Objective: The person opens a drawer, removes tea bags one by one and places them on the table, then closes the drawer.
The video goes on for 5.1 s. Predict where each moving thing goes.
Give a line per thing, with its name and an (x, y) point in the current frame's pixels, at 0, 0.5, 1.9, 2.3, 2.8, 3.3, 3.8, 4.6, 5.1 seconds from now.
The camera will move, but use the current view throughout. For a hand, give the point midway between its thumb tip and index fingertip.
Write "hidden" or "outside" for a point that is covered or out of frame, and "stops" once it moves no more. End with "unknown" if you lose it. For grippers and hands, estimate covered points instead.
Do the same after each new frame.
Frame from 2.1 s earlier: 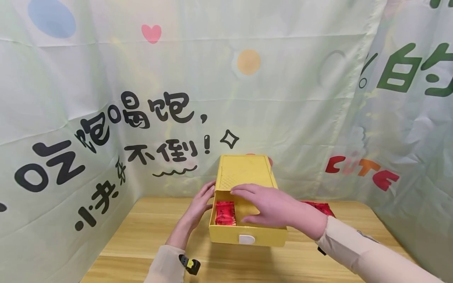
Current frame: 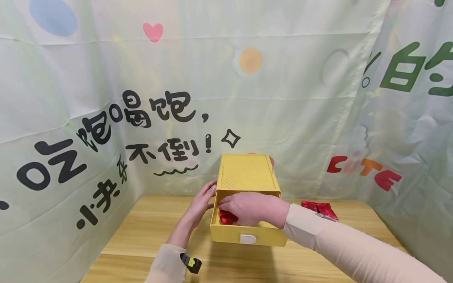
red foil tea packet: (229, 215) (229, 212) (241, 201) (246, 196) (257, 188) (275, 186) (285, 189) (292, 197) (291, 204)
right hand: (229, 217) (230, 214) (242, 203) (249, 198) (264, 190) (281, 186) (293, 191) (299, 199) (298, 206)

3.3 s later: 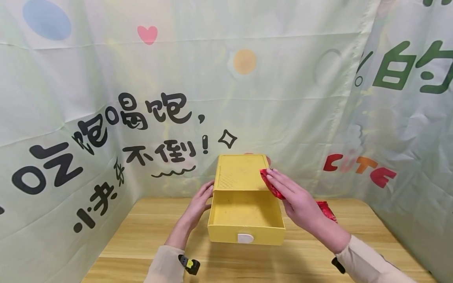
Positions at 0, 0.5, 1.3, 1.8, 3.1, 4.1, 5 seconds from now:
red foil tea packet: (271, 185) (281, 189) (289, 196) (288, 203) (287, 211) (290, 209) (290, 207)
right hand: (277, 185) (289, 189) (295, 197) (295, 205) (292, 212) (289, 213) (290, 204)

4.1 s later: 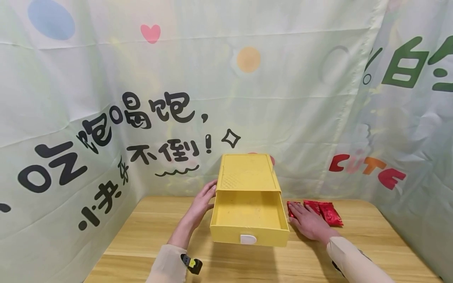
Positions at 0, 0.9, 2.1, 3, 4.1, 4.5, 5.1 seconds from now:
right hand: (293, 214) (295, 204) (298, 206) (267, 239) (243, 250) (244, 247) (245, 239)

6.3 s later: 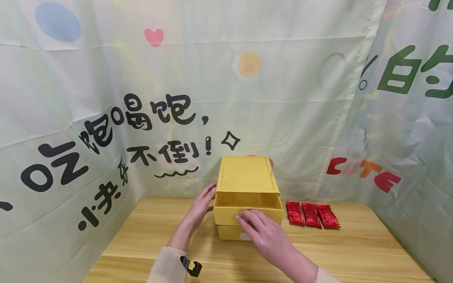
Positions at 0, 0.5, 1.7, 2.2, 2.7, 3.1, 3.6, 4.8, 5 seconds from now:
yellow drawer with white tab: (248, 211) (248, 207) (248, 202) stops
right hand: (244, 222) (245, 215) (248, 206) (251, 213) (251, 222) (251, 222) (250, 222) (251, 232) (249, 234)

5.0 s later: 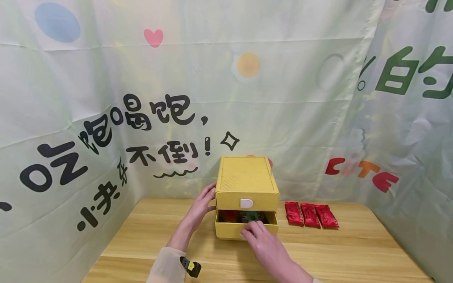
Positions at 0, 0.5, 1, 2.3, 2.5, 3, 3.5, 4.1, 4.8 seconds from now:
yellow drawer with white tab: (246, 228) (247, 232) (247, 238) (247, 246) stops
clear tea bag with green label: (251, 217) (251, 217) (251, 217) (251, 217) (251, 217) (251, 217) (250, 236) stops
right hand: (249, 234) (251, 243) (242, 261) (254, 239) (256, 231) (255, 231) (256, 237) stops

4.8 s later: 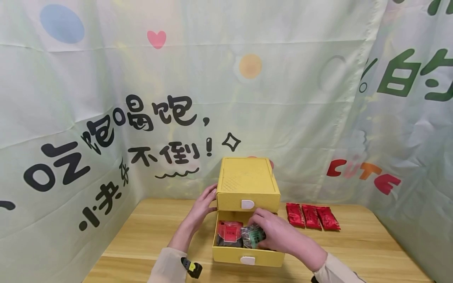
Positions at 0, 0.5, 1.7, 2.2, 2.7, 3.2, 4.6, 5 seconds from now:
clear tea bag with green label: (254, 237) (255, 236) (256, 232) (270, 218) (289, 217) (299, 222) (299, 237) (299, 238)
right hand: (256, 240) (257, 239) (264, 227) (279, 210) (297, 207) (306, 213) (306, 231) (306, 232)

